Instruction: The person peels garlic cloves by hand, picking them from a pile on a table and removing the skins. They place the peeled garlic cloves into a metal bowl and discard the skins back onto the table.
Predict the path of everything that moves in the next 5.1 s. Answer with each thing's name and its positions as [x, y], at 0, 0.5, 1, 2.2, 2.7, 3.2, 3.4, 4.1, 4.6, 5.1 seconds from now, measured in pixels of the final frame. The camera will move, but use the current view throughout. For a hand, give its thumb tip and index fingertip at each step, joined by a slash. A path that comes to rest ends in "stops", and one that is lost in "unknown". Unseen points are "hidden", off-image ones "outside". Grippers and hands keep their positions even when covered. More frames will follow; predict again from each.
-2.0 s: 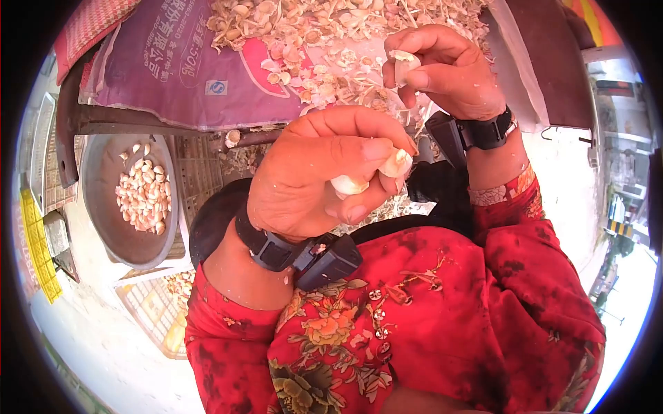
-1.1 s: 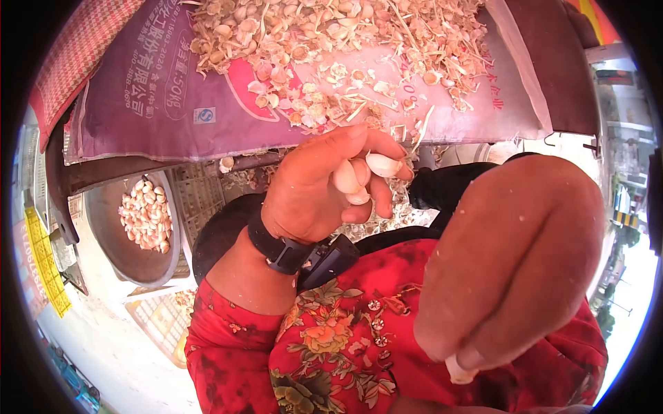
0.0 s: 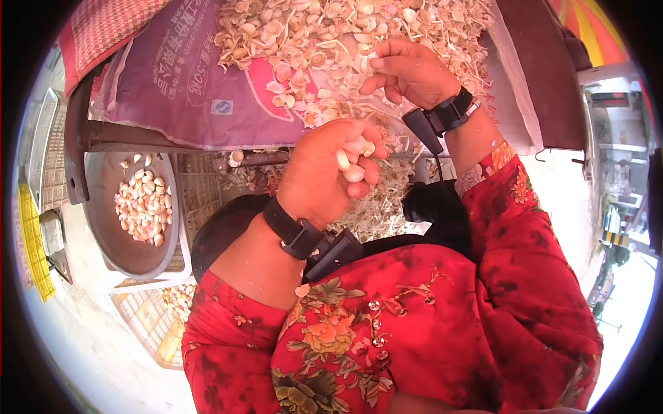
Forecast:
handful of peeled garlic cloves: [353, 159] [357, 154] [362, 155] [369, 180] [371, 210] [340, 257] [196, 245] hidden hidden hidden
garlic clove with dry stalk: [367, 62] [470, 373] [460, 339] [381, 160] [383, 196] [349, 231] [194, 223] hidden hidden hidden
left hand: [351, 121]/[372, 134] [353, 117]/[374, 132] [361, 118]/[380, 133] [370, 131]/[392, 153] [378, 176]/[393, 173] [341, 226]/[356, 217] [172, 220]/[188, 201] [113, 218]/[125, 190] [302, 106]/[313, 105] [365, 96]/[363, 76]
right hand: [378, 60]/[373, 58] [447, 332]/[420, 340] [370, 304]/[331, 301] [402, 174]/[398, 165] [413, 183]/[407, 177] [393, 171]/[393, 163] [393, 178]/[389, 169] [341, 127]/[333, 104] [398, 92]/[395, 94] [439, 134]/[437, 112]

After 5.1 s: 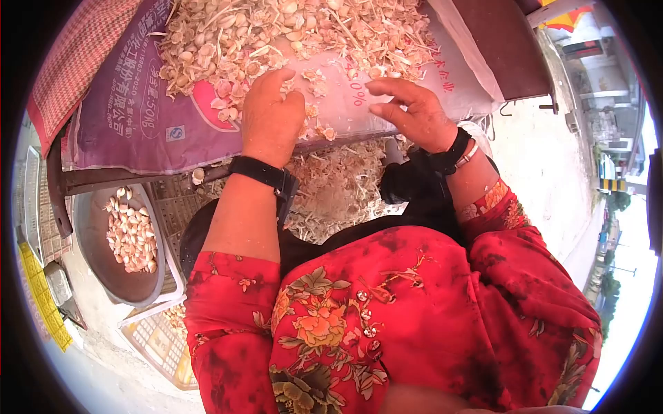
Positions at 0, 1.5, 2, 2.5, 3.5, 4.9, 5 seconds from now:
white garlic clove: hidden hidden hidden hidden [327, 121] [286, 133] [287, 130]
left hand: [293, 91]/[289, 73] [294, 119]/[291, 100] [291, 132]/[287, 120] [284, 111]/[285, 114] [324, 115]/[325, 126] [287, 119]/[294, 105] [290, 116]/[296, 102]
right hand: [376, 110]/[370, 88] [349, 78]/[357, 82] [379, 62]/[372, 53] [338, 78]/[336, 73] [328, 124]/[331, 115] [389, 58]/[402, 37] [370, 64]/[376, 41]

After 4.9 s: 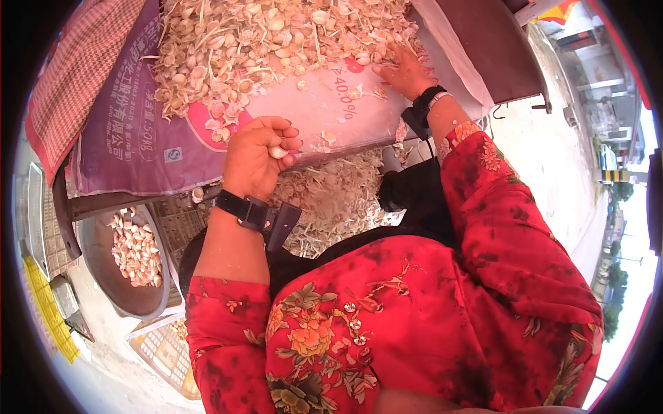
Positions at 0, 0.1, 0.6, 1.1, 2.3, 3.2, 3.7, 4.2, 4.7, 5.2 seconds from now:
white garlic clove: [278, 152] [278, 149] [280, 147] [288, 143] [286, 150] [309, 151] [309, 155] [315, 174] hidden hidden
small garlic piece with stem: hidden hidden hidden hidden hidden [343, 102] [337, 129] [471, 134] hidden hidden
left hand: [278, 138]/[284, 124] [280, 136]/[286, 121] [279, 122]/[287, 119] [292, 116]/[299, 112] [292, 123]/[301, 120] [318, 118]/[326, 123] [322, 126]/[333, 131] [333, 145]/[336, 156] [320, 139]/[327, 145] [315, 131]/[322, 138]
right hand: [378, 68]/[390, 46] [359, 76]/[364, 52] [320, 91]/[318, 83] [333, 81]/[331, 76] [360, 54]/[353, 48] [356, 96]/[345, 93] [356, 124]/[346, 112] [476, 139]/[473, 130] [380, 73]/[371, 67] [368, 72]/[369, 67]

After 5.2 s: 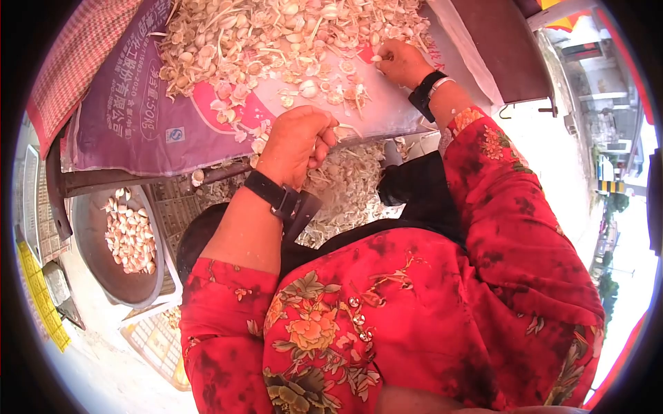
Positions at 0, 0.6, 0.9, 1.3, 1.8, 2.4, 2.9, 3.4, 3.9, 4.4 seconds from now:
white garlic clove: hidden [324, 144] [345, 162] [334, 159] [307, 147] [316, 155] [297, 151] [297, 146] hidden hidden
small white garlic clove: [376, 59] [430, 103] [386, 135] [345, 143] [313, 133] [308, 140] [287, 134] [291, 131] hidden hidden
small white garlic clove: hidden hidden hidden hidden hidden [320, 136] [302, 136] [300, 134] hidden hidden
left hand: [327, 116]/[334, 124] [341, 114]/[345, 121] [352, 114]/[367, 141] [336, 109]/[361, 130] [313, 113]/[326, 121] [291, 105]/[331, 119] [282, 110]/[309, 123] [295, 110]/[305, 121] [308, 126]/[313, 131] [316, 135]/[318, 140]
right hand: [379, 63]/[380, 58] [433, 106]/[430, 105] [392, 144]/[391, 135] [362, 141]/[368, 133] [369, 44]/[373, 40] [333, 102]/[322, 100] [313, 89]/[305, 77] [317, 97]/[309, 87] [283, 103]/[277, 101] [258, 114]/[256, 104]

